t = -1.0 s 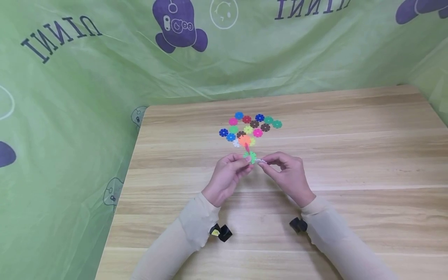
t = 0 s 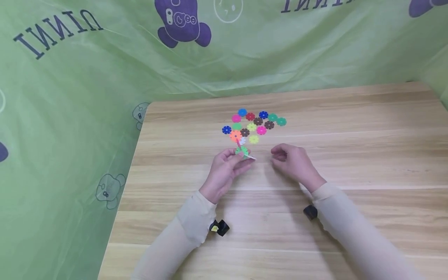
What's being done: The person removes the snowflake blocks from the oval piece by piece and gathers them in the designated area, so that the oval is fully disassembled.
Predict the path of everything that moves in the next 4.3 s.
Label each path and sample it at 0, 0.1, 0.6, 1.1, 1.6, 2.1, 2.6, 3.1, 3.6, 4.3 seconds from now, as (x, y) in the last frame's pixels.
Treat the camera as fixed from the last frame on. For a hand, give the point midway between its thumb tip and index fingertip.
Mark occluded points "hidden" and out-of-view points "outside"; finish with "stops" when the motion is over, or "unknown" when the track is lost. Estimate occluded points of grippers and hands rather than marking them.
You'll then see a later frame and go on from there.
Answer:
yellow snowflake block: (254, 139) (254, 139) (254, 139) (254, 139) (253, 137) (258, 142) (263, 151) (262, 160) (259, 163) (258, 163)
right hand: (273, 156) (274, 155) (264, 143) (257, 139) (254, 137) (258, 144) (263, 152) (262, 160) (258, 163) (257, 164)

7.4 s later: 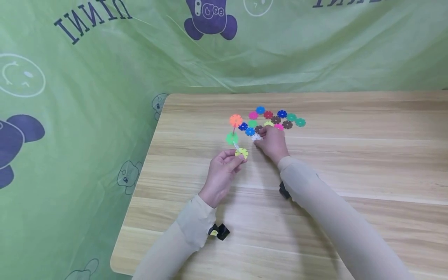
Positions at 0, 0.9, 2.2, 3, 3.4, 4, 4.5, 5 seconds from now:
orange snowflake block: (236, 121) (247, 120) (254, 123) (261, 121) (261, 122) (265, 120) (256, 122) (255, 118)
pink snowflake block: (234, 130) (245, 127) (251, 130) (256, 130) (256, 131) (259, 129) (252, 131) (252, 127)
light green snowflake block: (232, 138) (242, 137) (248, 137) (251, 138) (251, 139) (255, 137) (250, 139) (248, 137)
white snowflake block: (237, 146) (246, 145) (252, 146) (254, 147) (255, 148) (258, 146) (253, 148) (251, 145)
yellow snowflake block: (242, 154) (250, 153) (255, 155) (258, 156) (258, 157) (261, 155) (257, 156) (256, 154)
white snowflake block: (257, 138) (267, 151) (267, 161) (268, 161) (267, 162) (269, 161) (266, 162) (265, 159)
left hand: (241, 154) (249, 154) (254, 156) (258, 158) (259, 160) (261, 158) (262, 155) (263, 154)
right hand: (258, 138) (266, 152) (266, 162) (269, 163) (268, 164) (270, 163) (268, 162) (266, 159)

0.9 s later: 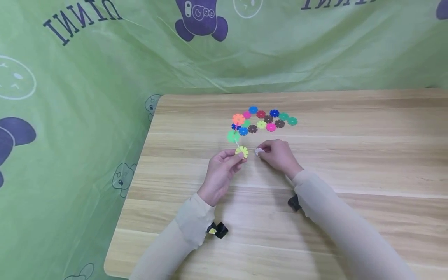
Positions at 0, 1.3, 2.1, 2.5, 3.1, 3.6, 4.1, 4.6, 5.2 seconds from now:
orange snowflake block: (239, 120) (245, 123) (252, 121) (252, 123) (255, 120) (247, 122) (246, 118) (253, 119) (239, 115)
pink snowflake block: (236, 128) (242, 130) (247, 130) (248, 131) (250, 129) (243, 131) (243, 128) (248, 127) (234, 124)
light green snowflake block: (233, 137) (240, 137) (242, 138) (243, 139) (246, 137) (241, 139) (239, 137) (243, 135) (229, 131)
white snowflake block: (237, 145) (243, 146) (246, 147) (246, 148) (249, 145) (244, 148) (243, 145) (245, 143) (231, 140)
yellow snowflake block: (242, 152) (247, 155) (249, 156) (249, 157) (253, 155) (248, 156) (247, 154) (247, 152) (234, 148)
white snowflake block: (259, 151) (259, 161) (259, 160) (259, 162) (260, 160) (258, 161) (256, 159) (257, 158) (245, 152)
left hand: (241, 154) (245, 156) (249, 158) (250, 160) (253, 157) (254, 155) (255, 154) (256, 155) (243, 151)
right hand: (259, 152) (258, 162) (260, 162) (259, 164) (261, 162) (259, 162) (257, 159) (256, 159) (288, 154)

